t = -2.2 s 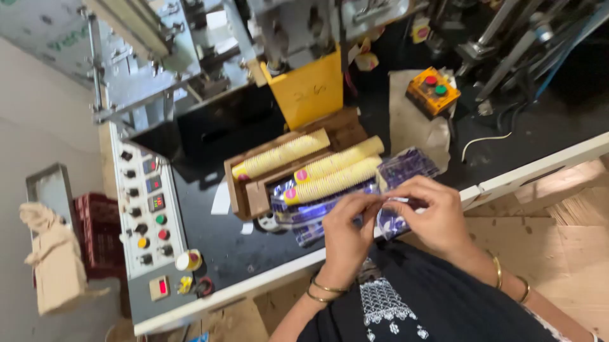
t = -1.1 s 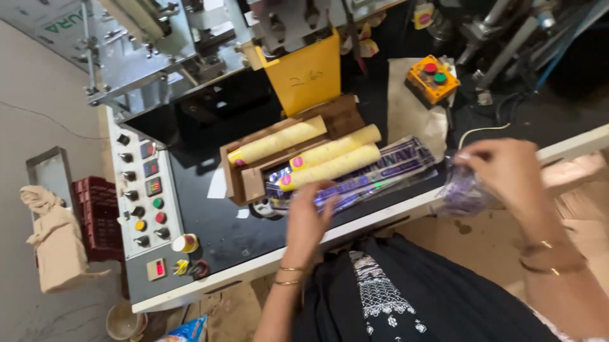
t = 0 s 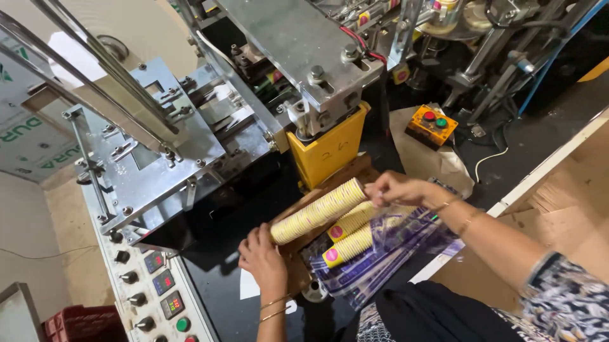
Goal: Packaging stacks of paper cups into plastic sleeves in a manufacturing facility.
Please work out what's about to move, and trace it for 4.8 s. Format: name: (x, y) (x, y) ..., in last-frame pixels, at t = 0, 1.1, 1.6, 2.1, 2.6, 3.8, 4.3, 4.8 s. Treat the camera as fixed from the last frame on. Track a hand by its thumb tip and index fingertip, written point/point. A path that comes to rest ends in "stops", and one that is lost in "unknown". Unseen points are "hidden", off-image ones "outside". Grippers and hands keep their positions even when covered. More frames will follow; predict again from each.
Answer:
long stack of yellow paper cups: (318, 211) (596, 328) outside outside outside outside hidden hidden
clear plastic sleeve with purple print: (392, 228) (517, 179) (576, 194) (538, 235) (531, 200) outside (573, 281) (567, 270)
left hand: (273, 243)/(267, 225) (513, 196)/(498, 165) (577, 231)/(534, 190) (570, 237)/(524, 197) (522, 313)/(519, 317) (597, 277)/outside (558, 261)/(569, 272) (552, 271)/(560, 269)
right hand: (377, 200)/(377, 203) (491, 147)/(503, 148) (575, 169)/(582, 167) (592, 199)/outside outside outside outside/(601, 301) (560, 284)/(555, 257)

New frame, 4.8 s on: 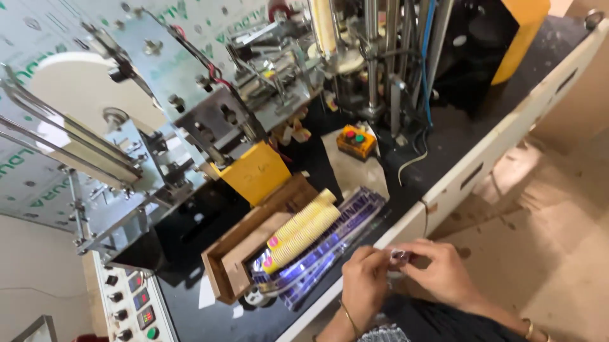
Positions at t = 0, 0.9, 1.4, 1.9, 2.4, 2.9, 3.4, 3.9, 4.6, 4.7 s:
long stack of yellow paper cups: hidden (358, 281) (343, 293) (342, 286) (355, 299) (345, 308) (349, 303) (319, 299) outside hidden
clear plastic sleeve with purple print: (399, 257) (357, 280) (341, 288) (340, 284) (353, 296) (344, 304) (350, 298) (319, 297) outside hidden
left hand: (387, 260)/(392, 257) (344, 267)/(345, 264) (331, 286)/(321, 263) (329, 299)/(328, 296) (344, 295)/(348, 287) (334, 290)/(328, 282) (335, 288)/(337, 291) (298, 304)/(298, 300) outside outside
right hand: (396, 270)/(392, 248) (365, 267)/(362, 259) (353, 280)/(350, 275) (354, 274)/(356, 269) (349, 289)/(343, 280) (350, 296)/(349, 290) (348, 291)/(348, 278) (340, 290)/(329, 288) (297, 304)/(295, 304) (303, 301)/(297, 301)

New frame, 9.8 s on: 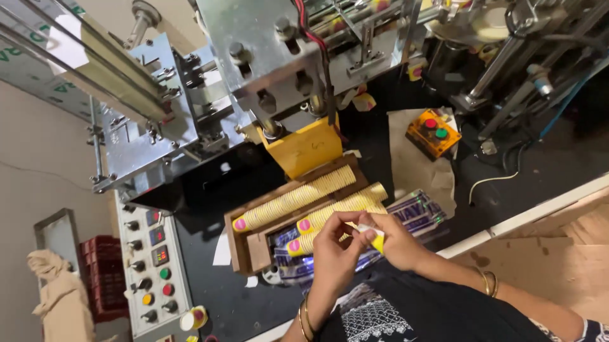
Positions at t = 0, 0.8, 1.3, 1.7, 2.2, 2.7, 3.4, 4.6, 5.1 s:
crumpled yellow paper cup: (374, 237) (430, 210) (386, 203) (354, 199) (313, 252) (277, 270) (235, 291) stops
short stack of yellow paper cups: hidden hidden hidden hidden hidden hidden hidden (346, 169) (395, 161)
left hand: (372, 233)/(363, 218) (378, 217)/(375, 213) (429, 215)/(423, 190) (368, 194)/(369, 186) (314, 254)/(318, 245) (243, 291)/(239, 278) (223, 310)/(221, 295) (341, 191)/(329, 177) (332, 191)/(321, 174)
right hand: (360, 225)/(356, 232) (449, 189)/(434, 219) (421, 188)/(423, 154) (430, 184)/(412, 191) (373, 232)/(370, 243) (344, 244)/(341, 240) (354, 175)/(370, 150) (344, 191)/(335, 172) (400, 173)/(402, 157)

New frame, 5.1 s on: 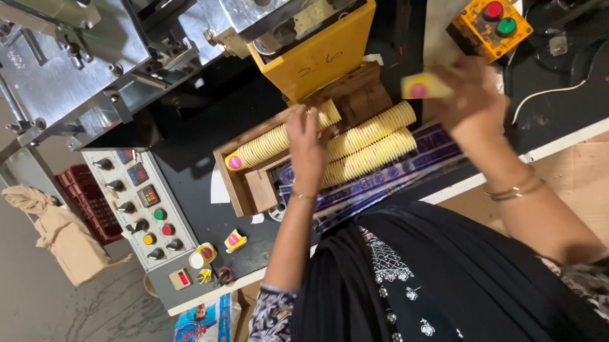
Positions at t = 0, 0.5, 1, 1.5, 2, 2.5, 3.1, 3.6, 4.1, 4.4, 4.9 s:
long stack of yellow paper cups: (283, 137) (271, 125) stops
stack of yellow paper cups: (366, 132) (351, 134) (338, 126) stops
short stack of yellow paper cups: (426, 86) (411, 107) (406, 92) stops
clear plastic sleeve with purple print: hidden hidden (363, 177) (363, 177) (363, 177) (364, 180) (340, 223) (390, 211) (470, 204) (564, 199) outside
left hand: (333, 126)/(319, 105) (298, 168)/(294, 153) (321, 195)/(321, 186) (320, 199)/(321, 189) (333, 197)/(325, 187) (342, 189)/(345, 176) (213, 231)/(214, 227) (239, 206)/(241, 203) (313, 194)/(307, 205) (442, 194)/(435, 197) outside
right hand: (427, 99)/(434, 74) (405, 124)/(396, 99) (405, 144)/(412, 142) (394, 174)/(389, 158) (400, 174)/(405, 167) (388, 170)/(377, 162) (444, 217)/(443, 195) (540, 210)/(523, 200) outside outside outside

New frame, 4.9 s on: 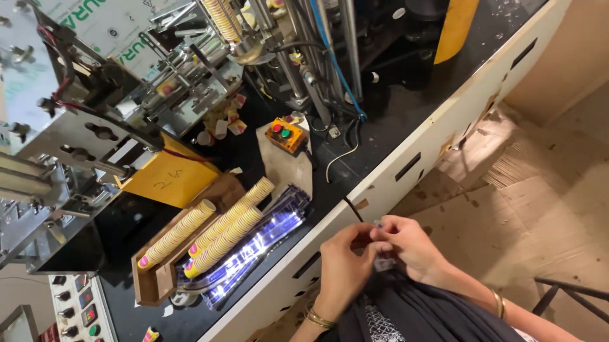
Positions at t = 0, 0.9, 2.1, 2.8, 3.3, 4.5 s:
long stack of yellow paper cups: (177, 235) (177, 235) (177, 235) (177, 235) (177, 238) (124, 315)
clear plastic sleeve with purple print: (383, 249) (358, 232) (277, 254) (265, 241) (247, 236) (137, 288)
left hand: (386, 242)/(373, 229) (352, 248)/(357, 232) (262, 276)/(255, 261) (150, 281)/(141, 275) (126, 270)/(122, 258) (108, 263)/(112, 238)
right hand: (376, 230)/(385, 236) (373, 234)/(369, 228) (303, 223)/(300, 223) (224, 203)/(227, 205) (212, 212)/(216, 215) (142, 334)/outside

